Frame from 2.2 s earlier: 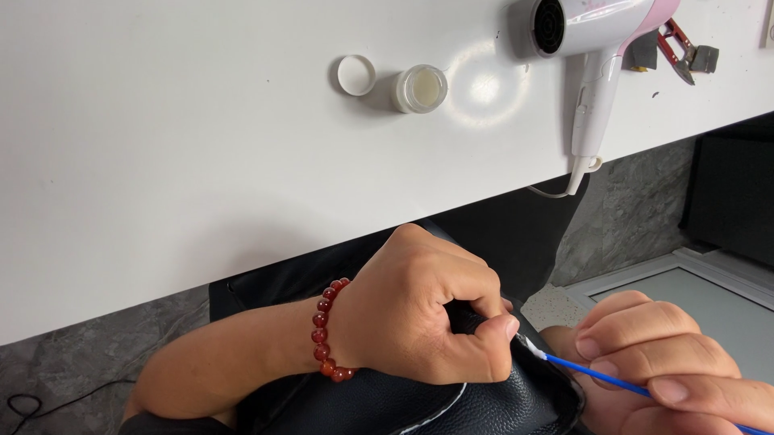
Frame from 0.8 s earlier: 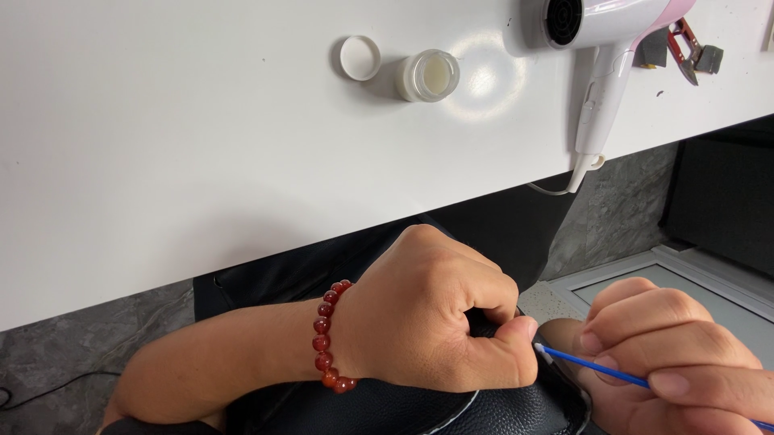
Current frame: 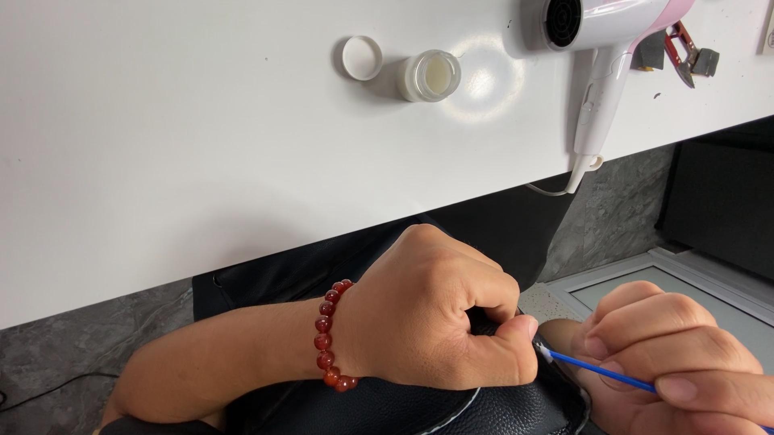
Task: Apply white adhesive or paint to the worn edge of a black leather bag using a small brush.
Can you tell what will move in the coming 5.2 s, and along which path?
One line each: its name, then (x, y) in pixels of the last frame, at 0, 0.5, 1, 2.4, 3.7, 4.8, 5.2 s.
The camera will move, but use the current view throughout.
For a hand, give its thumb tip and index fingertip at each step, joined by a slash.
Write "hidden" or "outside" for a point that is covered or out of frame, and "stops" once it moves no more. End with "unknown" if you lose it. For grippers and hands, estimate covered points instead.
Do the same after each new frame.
right hand: (739, 414)/(681, 378) (716, 415)/(670, 378) (719, 413)/(672, 382) (689, 410)/(669, 383) (709, 411)/(660, 384) (676, 402)/(670, 379) (681, 406)/(671, 378)

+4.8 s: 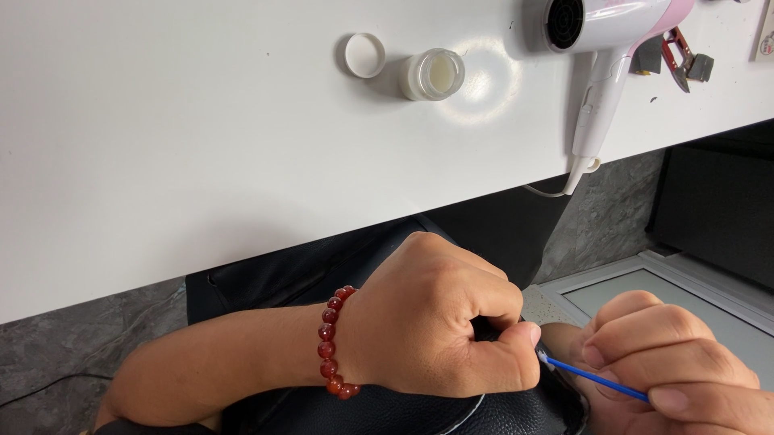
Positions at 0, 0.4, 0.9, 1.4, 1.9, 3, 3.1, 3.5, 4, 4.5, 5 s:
small blue brush: (646, 398) (648, 396) (656, 404) (644, 396) (654, 403) (644, 399) (639, 397) (646, 409) (627, 423) (621, 412) (622, 410)
black leather bag: (438, 405) (437, 407) (436, 409) (436, 411) (436, 410) (434, 410) (433, 410) (430, 413) (411, 419) (420, 419) (426, 415)
left hand: (526, 344)/(464, 353) (526, 345)/(461, 354) (525, 345)/(457, 355) (526, 346)/(457, 356) (528, 345)/(456, 355) (525, 347)/(457, 354) (524, 348)/(457, 355) (520, 354)/(468, 358) (500, 363)/(487, 360) (505, 358)/(474, 366) (514, 352)/(460, 361)
right hand: (669, 405)/(662, 382) (673, 408)/(663, 381) (663, 411)/(669, 383) (657, 408)/(659, 384) (651, 407)/(670, 384) (654, 404)/(659, 382) (652, 402)/(652, 381) (678, 421)/(674, 394) (603, 422)/(660, 420) (593, 418)/(643, 410) (598, 414)/(644, 399)

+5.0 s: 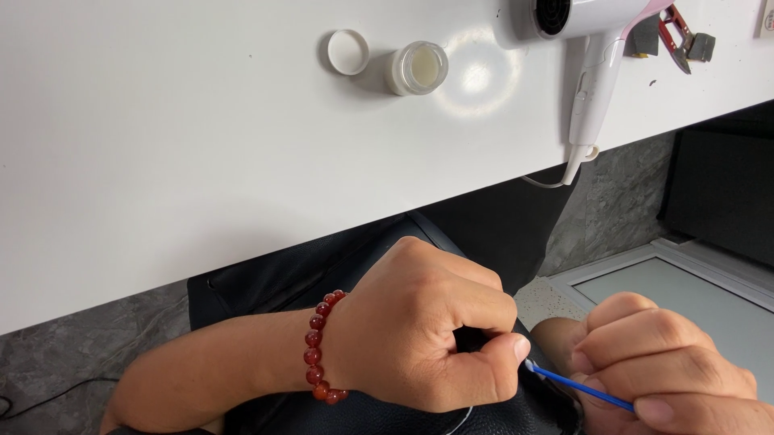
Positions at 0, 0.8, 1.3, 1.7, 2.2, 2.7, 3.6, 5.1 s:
small blue brush: (630, 407) (636, 408) (636, 406) (643, 415) (644, 427) (649, 425) (635, 416) (639, 414)
left hand: (511, 350)/(456, 360) (514, 351)/(454, 359) (511, 351)/(453, 359) (510, 350)/(450, 358) (501, 354)/(475, 358) (508, 356)/(497, 359) (508, 351)/(465, 358) (506, 347)/(475, 355)
right hand: (605, 412)/(654, 396) (603, 405)/(647, 393) (572, 387)/(653, 392) (582, 393)/(652, 400) (609, 409)/(656, 413) (630, 421)/(677, 419) (585, 404)/(655, 409) (611, 407)/(667, 407)

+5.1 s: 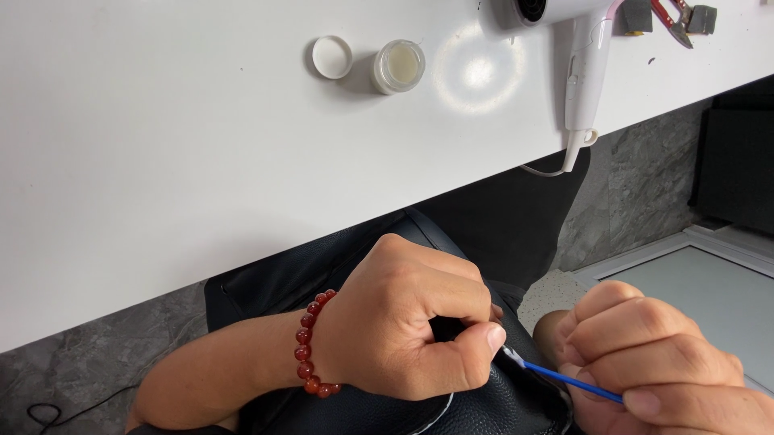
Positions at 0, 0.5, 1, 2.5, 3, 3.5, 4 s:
small blue brush: (622, 400) (629, 394) (635, 397) (626, 403) (624, 401) (636, 410) (647, 382)
left hand: (485, 338)/(456, 347) (489, 335)/(443, 346) (483, 340)/(444, 350) (487, 341)/(442, 349) (486, 343)/(435, 351) stops
right hand: (594, 394)/(651, 392) (645, 407)/(651, 387) (695, 422)/(667, 393) (603, 403)/(648, 391) (578, 393)/(644, 392) (660, 414)/(653, 387) (741, 423)/(663, 362)

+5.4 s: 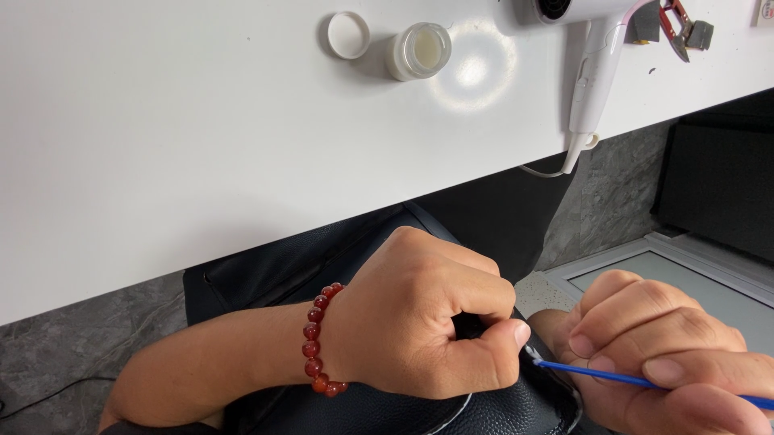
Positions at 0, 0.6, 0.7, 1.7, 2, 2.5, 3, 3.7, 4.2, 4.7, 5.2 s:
small blue brush: (648, 383) (649, 385) (648, 384) (646, 389) (668, 385) (711, 327) (699, 315) (691, 321) (688, 321) (692, 320) (689, 307)
black leather bag: (428, 406) (426, 409) (426, 409) (433, 410) (441, 417) outside outside outside outside outside outside
left hand: (513, 341)/(455, 344) (512, 342)/(461, 347) (513, 341)/(460, 346) (513, 340)/(462, 348) (515, 345)/(475, 353) (544, 409)/(536, 369) (564, 399)/(537, 368) (542, 386)/(546, 358) (533, 378)/(546, 353) (544, 375)/(557, 359) (531, 371)/(564, 297)
right hand: (748, 428)/(664, 362) (749, 425)/(666, 365) (755, 428)/(668, 365) outside/(663, 369) outside/(677, 365) (764, 361)/(667, 332) (743, 340)/(655, 318) (736, 343)/(648, 322) (738, 339)/(646, 326) (748, 337)/(649, 321) (749, 325)/(642, 313)

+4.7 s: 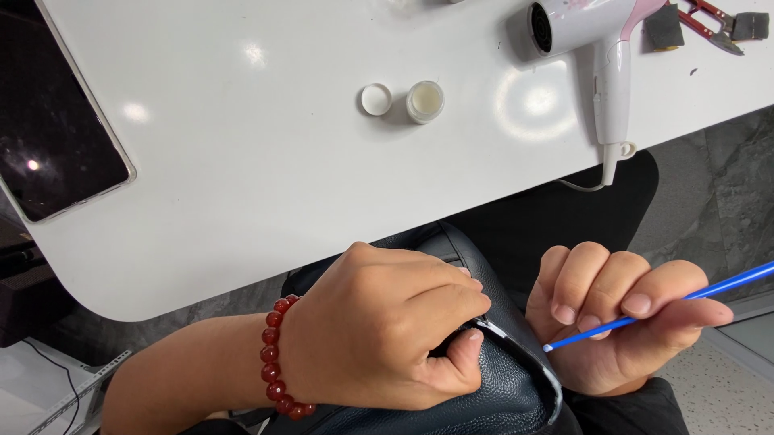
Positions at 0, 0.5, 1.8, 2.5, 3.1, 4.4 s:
black leather bag: (447, 405) (418, 378) stops
left hand: (467, 328)/(469, 311) (433, 312)/(463, 258) (409, 386)/(476, 341) (397, 390)/(464, 336) (402, 392)/(469, 338) (386, 434)/(473, 374)
right hand: (736, 318)/(628, 306) (746, 308)/(627, 301) (737, 304)/(619, 303) (728, 309)/(622, 303) stops

